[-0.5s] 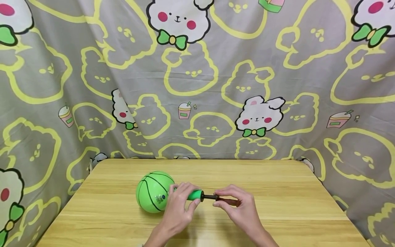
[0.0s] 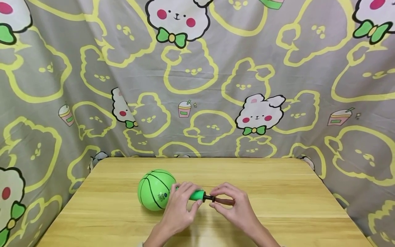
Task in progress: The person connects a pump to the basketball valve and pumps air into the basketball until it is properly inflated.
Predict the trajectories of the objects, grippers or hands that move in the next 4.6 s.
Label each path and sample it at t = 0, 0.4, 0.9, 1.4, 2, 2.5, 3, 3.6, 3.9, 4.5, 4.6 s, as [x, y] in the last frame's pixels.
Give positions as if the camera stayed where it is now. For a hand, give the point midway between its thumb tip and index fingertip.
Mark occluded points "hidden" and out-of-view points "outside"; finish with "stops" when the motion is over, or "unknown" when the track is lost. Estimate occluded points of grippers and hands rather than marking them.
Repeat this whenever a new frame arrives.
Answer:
green hand pump with black plunger: [194, 195] [190, 191] [186, 188] [185, 188] [188, 190] [194, 194] [194, 195] [189, 190] [186, 189] stops
left hand: [203, 198] [199, 194] [194, 190] [194, 190] [198, 193] [204, 198] [204, 198] [197, 193] [194, 191] stops
right hand: [211, 202] [217, 199] [229, 195] [234, 193] [226, 195] [215, 201] [214, 202] [223, 198] [228, 196] [232, 193] [232, 194]

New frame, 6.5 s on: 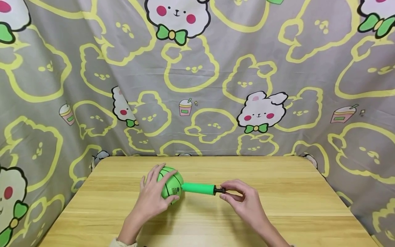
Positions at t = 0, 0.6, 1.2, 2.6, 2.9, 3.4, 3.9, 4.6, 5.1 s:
right hand: [221, 193] [200, 192] [187, 186] [182, 187] [181, 187] [184, 188] stops

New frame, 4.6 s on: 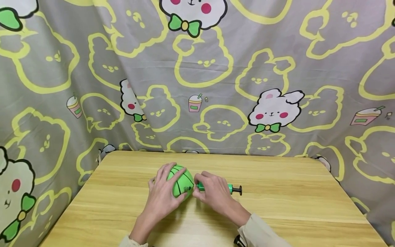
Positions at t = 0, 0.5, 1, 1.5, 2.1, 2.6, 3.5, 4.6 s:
small green basketball: [175, 185] [175, 183] [176, 183] [176, 184] [177, 184] [171, 183] [190, 187] [197, 187]
green hand pump with black plunger: [216, 188] [216, 193] [217, 191] [217, 189] [219, 188] [230, 193] [250, 202] [247, 206]

